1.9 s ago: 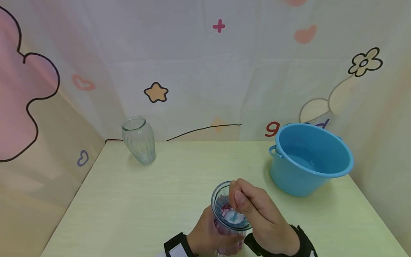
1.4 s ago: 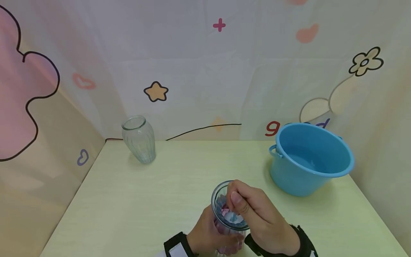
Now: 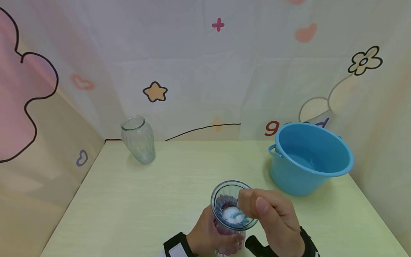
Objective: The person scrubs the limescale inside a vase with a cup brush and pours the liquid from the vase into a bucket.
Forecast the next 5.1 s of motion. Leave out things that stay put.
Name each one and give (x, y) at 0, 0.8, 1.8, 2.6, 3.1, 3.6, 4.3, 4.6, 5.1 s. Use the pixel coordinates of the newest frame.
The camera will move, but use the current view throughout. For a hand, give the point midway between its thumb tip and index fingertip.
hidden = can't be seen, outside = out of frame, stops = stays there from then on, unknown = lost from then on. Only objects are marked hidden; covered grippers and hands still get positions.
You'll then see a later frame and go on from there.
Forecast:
light blue cup brush with white sponge head: (236, 214) (231, 217) (238, 214) (228, 215) (239, 215) (239, 214) (227, 214) (227, 214) (238, 215)
right hand: (258, 201) (239, 206) (263, 212) (242, 213) (261, 212) (265, 209) (241, 215) (244, 212) (264, 209)

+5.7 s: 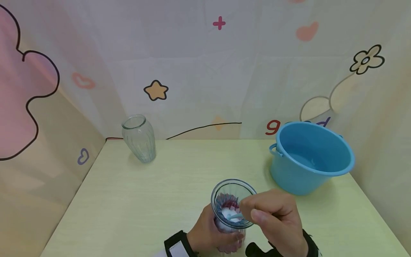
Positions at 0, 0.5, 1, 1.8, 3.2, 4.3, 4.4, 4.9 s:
right hand: (259, 210) (246, 211) (252, 207) (271, 188) (251, 195) (243, 187) (239, 187) (229, 197)

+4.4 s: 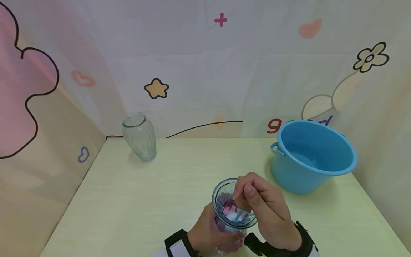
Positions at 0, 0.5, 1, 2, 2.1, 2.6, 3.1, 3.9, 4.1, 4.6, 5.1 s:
light blue cup brush with white sponge head: (238, 213) (230, 216) (236, 216) (245, 203) (240, 210) (237, 215) (237, 217) (240, 210) (238, 212) (233, 216) (235, 215)
right hand: (241, 188) (230, 197) (237, 192) (244, 187) (248, 189) (241, 195) (231, 201) (261, 198) (254, 197) (234, 198) (240, 196)

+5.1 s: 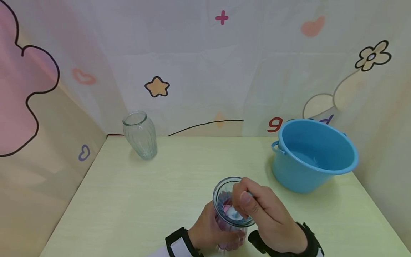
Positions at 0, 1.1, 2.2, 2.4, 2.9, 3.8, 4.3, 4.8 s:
right hand: (241, 195) (237, 191) (249, 187) (258, 189) (257, 195) (236, 191) (259, 191) (263, 192)

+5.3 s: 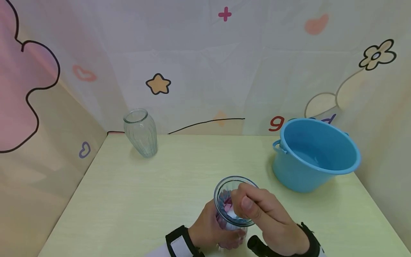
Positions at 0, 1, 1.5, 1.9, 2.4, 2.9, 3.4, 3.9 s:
light blue cup brush with white sponge head: (232, 213) (233, 209) (244, 208) (234, 210) stops
right hand: (242, 199) (247, 198) (271, 199) (245, 199) (232, 198) (231, 203) (248, 205) (252, 212)

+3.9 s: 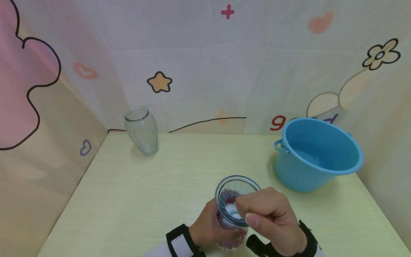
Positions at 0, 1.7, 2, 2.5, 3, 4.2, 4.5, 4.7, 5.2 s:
light blue cup brush with white sponge head: (234, 211) (245, 209) (252, 208) (241, 210) (236, 212) (245, 206) (248, 202) (252, 201) (248, 203)
right hand: (253, 212) (268, 196) (282, 193) (258, 197) (253, 205) (257, 178) (266, 173) (279, 173) (265, 171)

